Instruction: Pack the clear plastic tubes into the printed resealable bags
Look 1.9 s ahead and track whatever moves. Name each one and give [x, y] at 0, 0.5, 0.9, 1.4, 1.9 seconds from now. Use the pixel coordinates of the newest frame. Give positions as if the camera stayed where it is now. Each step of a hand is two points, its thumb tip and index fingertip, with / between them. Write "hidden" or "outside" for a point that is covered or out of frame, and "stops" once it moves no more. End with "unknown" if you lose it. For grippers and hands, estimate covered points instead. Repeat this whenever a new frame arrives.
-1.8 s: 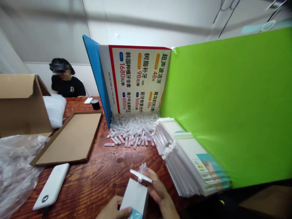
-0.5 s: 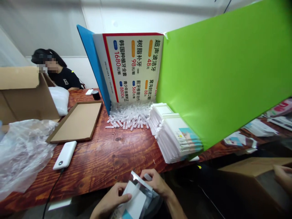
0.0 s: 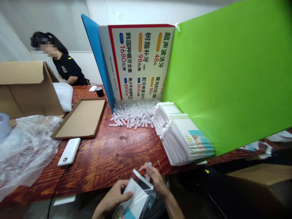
printed resealable bag: [134, 198] [133, 197] [141, 191] [132, 196] [120, 193]
clear plastic tube: [149, 171] [145, 178] hidden hidden hidden
left hand: [135, 194]/[140, 192] [136, 188]/[140, 190] [138, 190]/[143, 191] [132, 184]/[136, 180] [125, 188]/[124, 174]
right hand: [146, 166]/[140, 171] [145, 171]/[140, 169] [146, 180]/[146, 178] [154, 173]/[151, 178] [150, 202]/[143, 199]

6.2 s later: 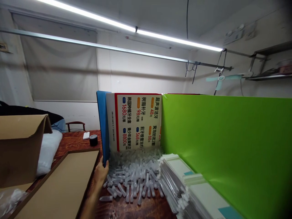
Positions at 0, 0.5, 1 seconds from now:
left hand: [107, 160]/[103, 156] [106, 164]/[106, 158] [106, 166]/[105, 159]

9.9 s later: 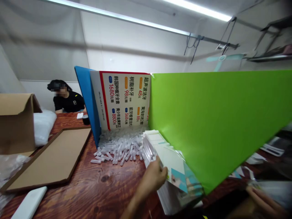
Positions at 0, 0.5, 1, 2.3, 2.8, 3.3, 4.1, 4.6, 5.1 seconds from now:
printed resealable bag: [172, 166] [138, 196] outside outside outside [93, 207] [105, 215] [112, 215] [102, 218]
clear plastic tube: hidden hidden hidden hidden hidden hidden [116, 202] [122, 197] hidden
left hand: [168, 167]/[167, 162] [130, 193]/[130, 202] outside unknown

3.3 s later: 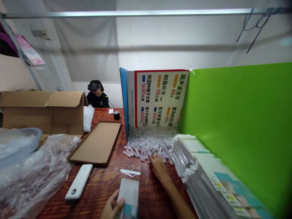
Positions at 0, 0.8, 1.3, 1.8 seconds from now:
printed resealable bag: [128, 196] [141, 209] [146, 211] [137, 211]
clear plastic tube: hidden [151, 200] [156, 197] hidden
left hand: [124, 198]/[127, 192] [133, 202]/[136, 206] unknown
right hand: [155, 163]/[148, 161] [151, 203]/[151, 202] [158, 194]/[154, 186] [155, 167]/[152, 168]

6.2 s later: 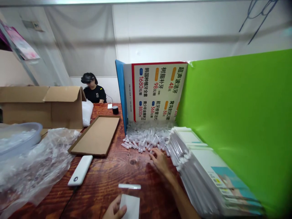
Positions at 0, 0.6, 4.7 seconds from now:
printed resealable bag: hidden outside [131, 192]
right hand: [150, 154]/[147, 153] outside [142, 177]/[136, 175]

